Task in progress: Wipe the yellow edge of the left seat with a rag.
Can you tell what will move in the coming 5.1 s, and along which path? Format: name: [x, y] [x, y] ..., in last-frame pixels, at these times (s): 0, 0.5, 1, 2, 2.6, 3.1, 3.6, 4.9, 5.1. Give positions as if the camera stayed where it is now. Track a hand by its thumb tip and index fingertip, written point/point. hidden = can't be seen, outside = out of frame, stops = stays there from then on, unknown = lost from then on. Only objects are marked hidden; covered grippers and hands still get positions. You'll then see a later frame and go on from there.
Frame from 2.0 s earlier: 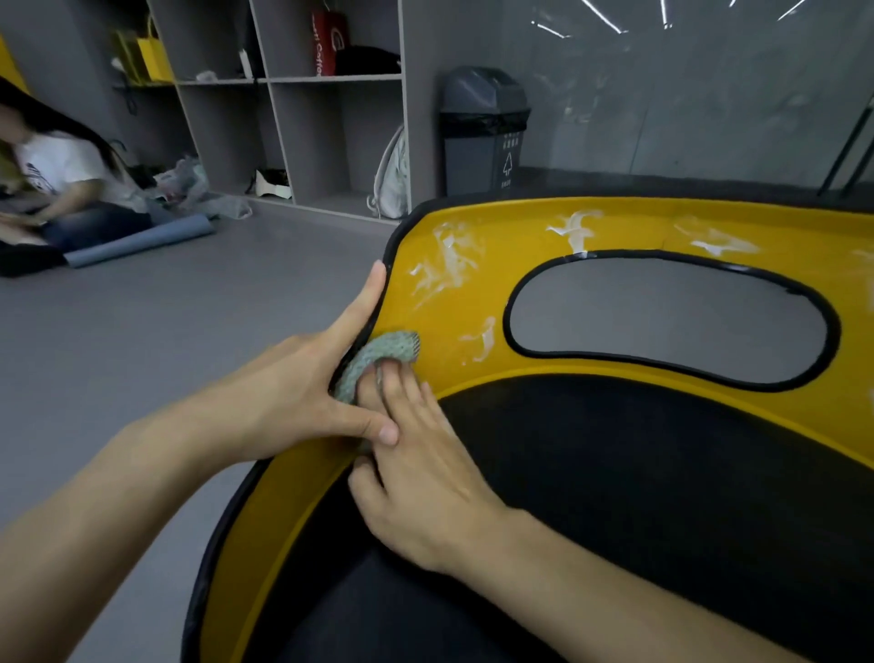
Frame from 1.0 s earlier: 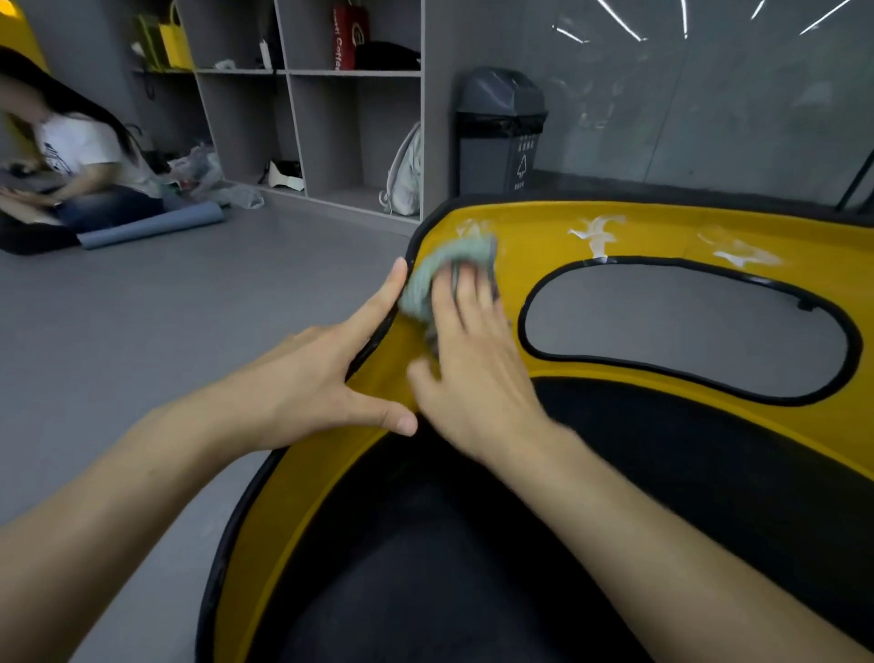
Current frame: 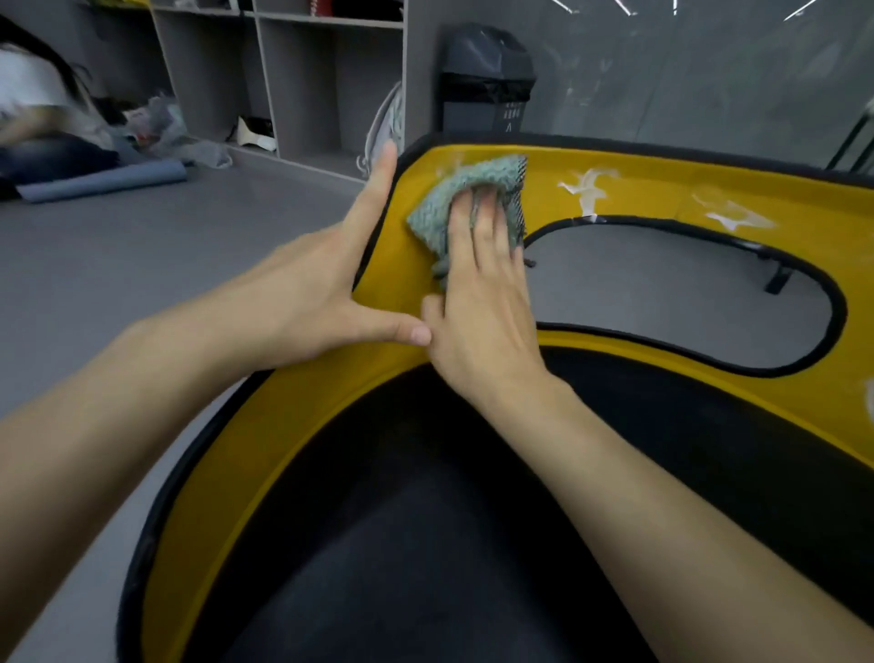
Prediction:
green-gray rag: [471, 205] [471, 250] [465, 253] [483, 189] [431, 211] [487, 185] [443, 203] [501, 305] [488, 308]
left hand: [439, 333]/[390, 134] [451, 336]/[402, 128] [420, 354]/[389, 147] [415, 349]/[386, 142] [394, 324]/[395, 145] [412, 335]/[392, 147] [415, 336]/[391, 147] [419, 348]/[395, 155] [417, 349]/[396, 156]
right hand: [432, 289]/[474, 188] [449, 329]/[465, 239] [418, 319]/[462, 242] [427, 255]/[485, 178] [383, 277]/[405, 204] [468, 227]/[501, 167] [423, 264]/[443, 194] [530, 356]/[500, 320] [527, 352]/[492, 324]

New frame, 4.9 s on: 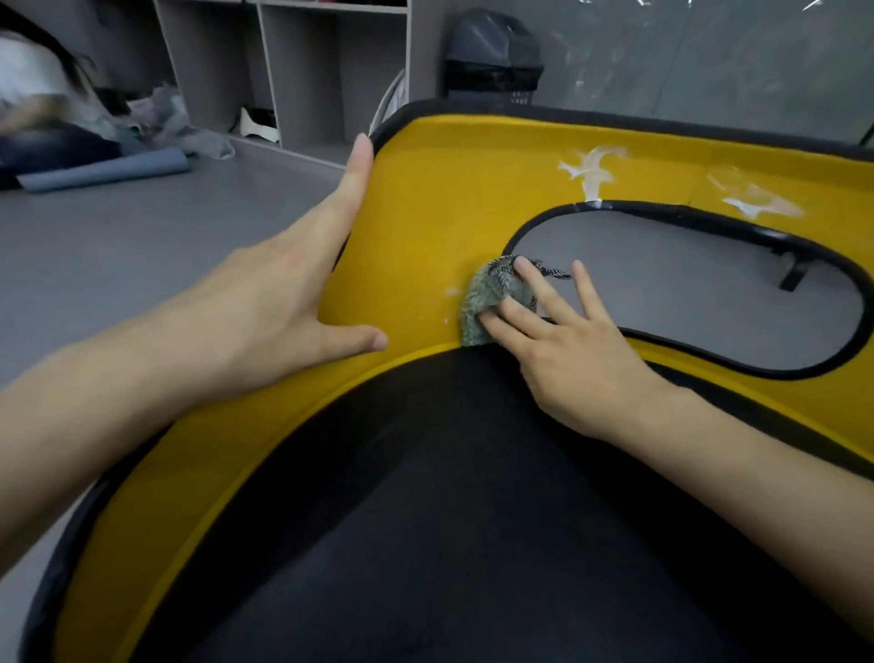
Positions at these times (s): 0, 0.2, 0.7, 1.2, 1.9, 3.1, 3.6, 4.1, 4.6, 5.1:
green-gray rag: [496, 297] [483, 300] [470, 321] [453, 329] [446, 334] [478, 324] [477, 286] [577, 187] [607, 161] [569, 168]
left hand: [398, 343]/[368, 121] [397, 344]/[369, 122] [404, 336]/[363, 122] [407, 334]/[364, 125] [409, 321]/[365, 122] [418, 307]/[373, 120] unknown
right hand: [526, 353]/[495, 314] [523, 349]/[486, 317] [401, 375]/[445, 316] [375, 363]/[448, 309] [368, 378]/[437, 325] [402, 340]/[472, 308] [395, 337]/[462, 274] [490, 239]/[577, 179] [516, 200]/[607, 151] [475, 223]/[549, 171]

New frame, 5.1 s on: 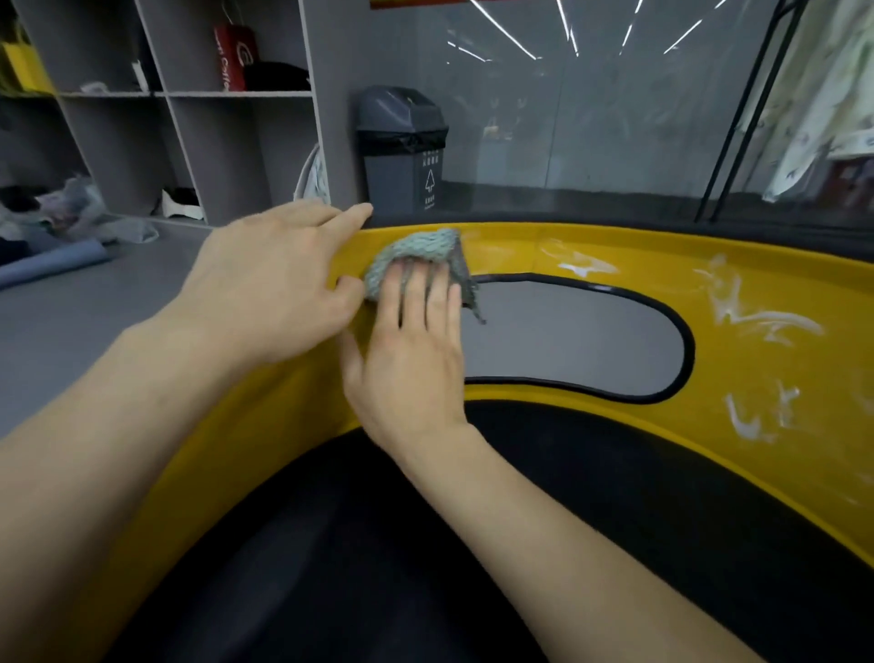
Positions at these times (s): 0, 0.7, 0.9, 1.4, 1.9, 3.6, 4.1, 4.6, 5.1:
green-gray rag: [419, 261] [503, 247] [431, 252] [443, 272] [421, 274] [385, 307] [443, 281] [417, 277] [484, 274]
left hand: [353, 269]/[365, 194] [348, 261]/[364, 199] [348, 261]/[364, 201] [350, 260]/[368, 195] [346, 268]/[363, 196] [410, 369]/[370, 311] [466, 340]/[427, 272] [471, 341]/[418, 283] [506, 326]/[469, 267]
right hand: [342, 321]/[406, 263] [465, 329]/[505, 242] [351, 327]/[419, 243] [377, 350]/[433, 265] [396, 352]/[419, 262] [761, 192]/[721, 213] [540, 588]/[543, 630] [761, 202]/[757, 232] [765, 190]/[750, 238]

